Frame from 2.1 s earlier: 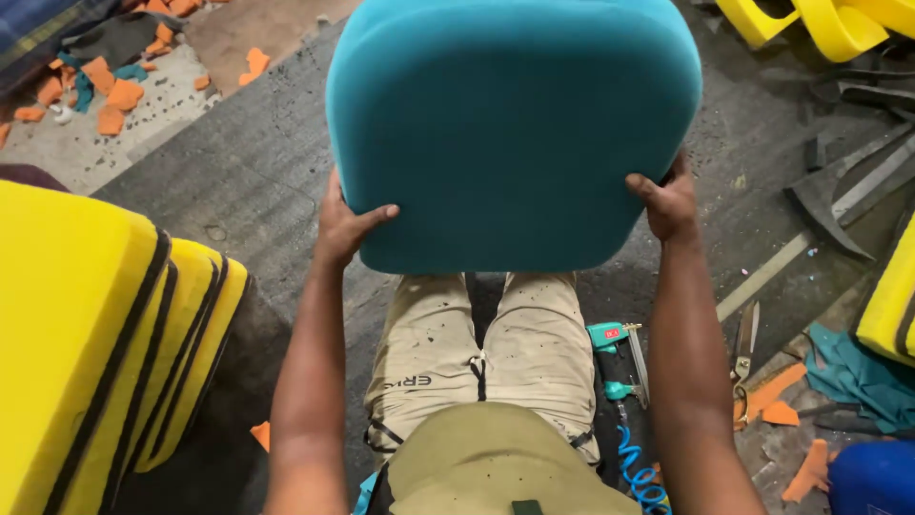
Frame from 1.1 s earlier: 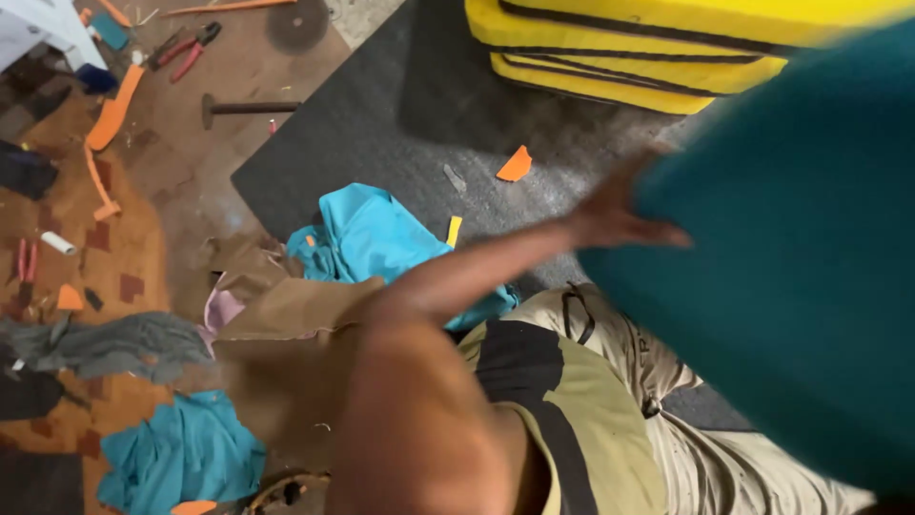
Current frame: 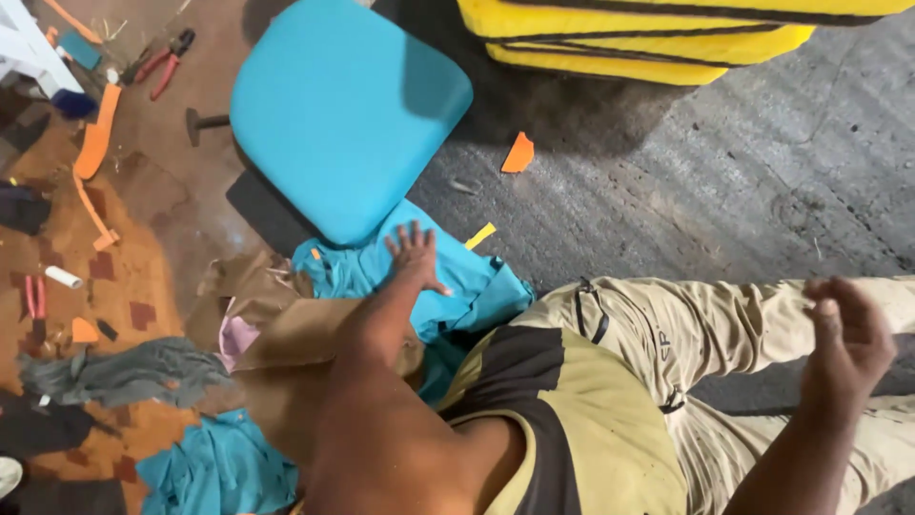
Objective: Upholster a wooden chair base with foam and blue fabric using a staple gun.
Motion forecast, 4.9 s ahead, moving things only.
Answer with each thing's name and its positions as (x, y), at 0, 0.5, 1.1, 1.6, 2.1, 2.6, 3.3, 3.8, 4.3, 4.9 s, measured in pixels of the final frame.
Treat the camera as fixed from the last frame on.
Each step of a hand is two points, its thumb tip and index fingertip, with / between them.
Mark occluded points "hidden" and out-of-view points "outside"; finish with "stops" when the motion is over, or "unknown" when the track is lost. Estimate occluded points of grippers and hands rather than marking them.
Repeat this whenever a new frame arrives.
wooden seat base with yellow foam: (686, 7) (686, 7) (686, 7) (686, 7) outside (782, 79) outside outside outside outside
blue fabric seat cover: (436, 279) (408, 298) (403, 336) (403, 336) (403, 336) (403, 336) (403, 336) (403, 336) hidden hidden
left hand: (451, 285)/(439, 228) (434, 317)/(420, 307) (516, 166)/(509, 172) unknown
right hand: (825, 306)/(832, 291) (804, 334)/(804, 322) (819, 487)/(810, 446) outside (733, 388)/(719, 384) (767, 270)/(774, 250) (871, 246)/(897, 201) outside outside outside

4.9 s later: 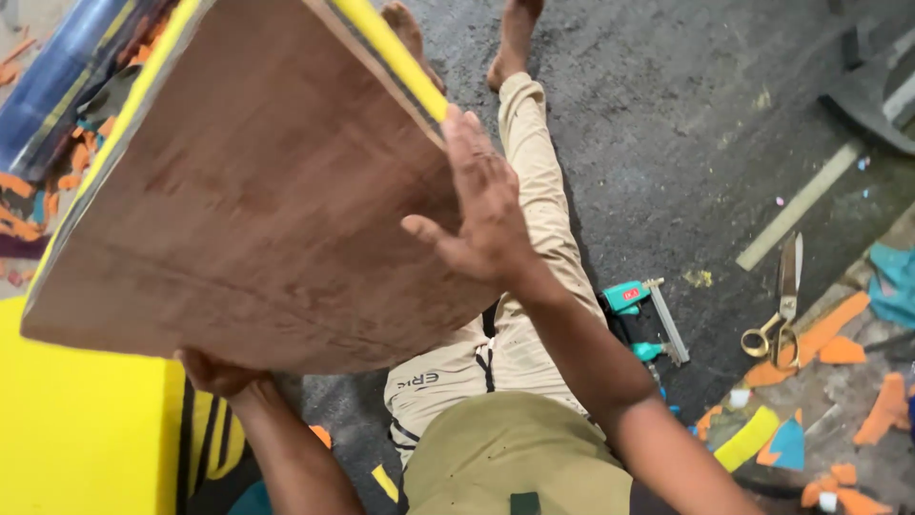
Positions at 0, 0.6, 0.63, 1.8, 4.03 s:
wooden seat base with yellow foam: (265, 200) (263, 200) (263, 200) (313, 160) (608, 171)
left hand: (189, 357)/(182, 301) (209, 374)/(195, 341) (208, 373)/(196, 337) (236, 351)/(221, 307) outside
right hand: (403, 225)/(456, 118) (487, 252)/(539, 189) (483, 251)/(522, 188) (506, 203)/(525, 143) (522, 266)/(515, 258)

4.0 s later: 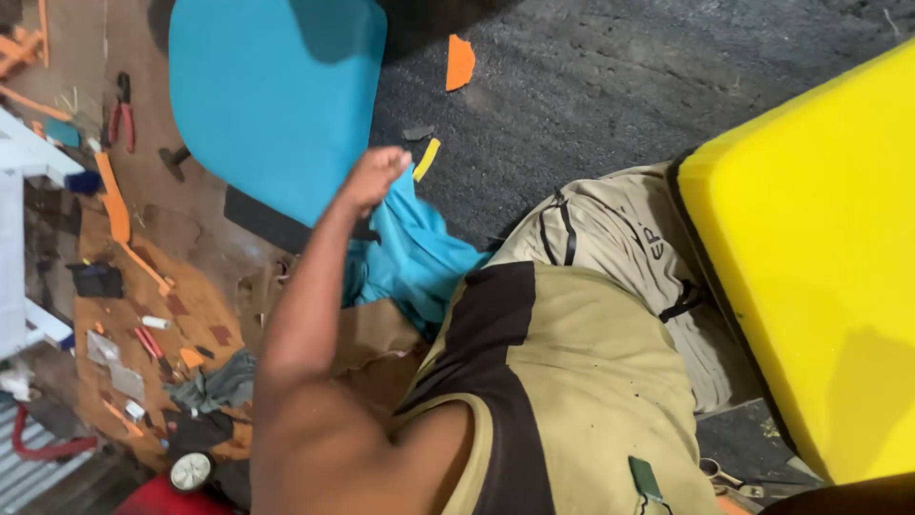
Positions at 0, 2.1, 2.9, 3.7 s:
blue fabric seat cover: (407, 257) outside outside outside
right hand: (867, 369)/(882, 362) outside outside outside

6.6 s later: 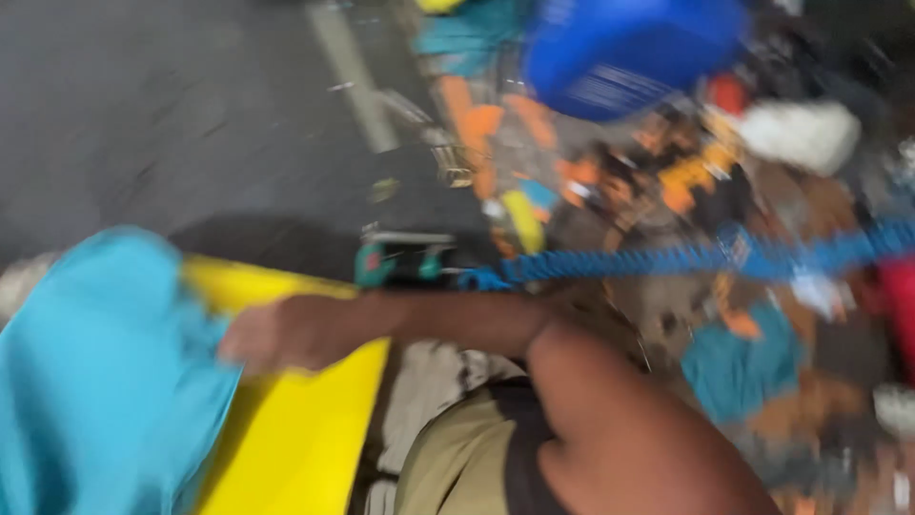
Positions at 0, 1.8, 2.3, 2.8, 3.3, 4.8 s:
wooden seat base with yellow foam: (286, 415) (286, 415) (286, 415) (286, 415) (286, 415) outside
blue fabric seat cover: (107, 386) outside (183, 317) (233, 332) (232, 343) (284, 329)

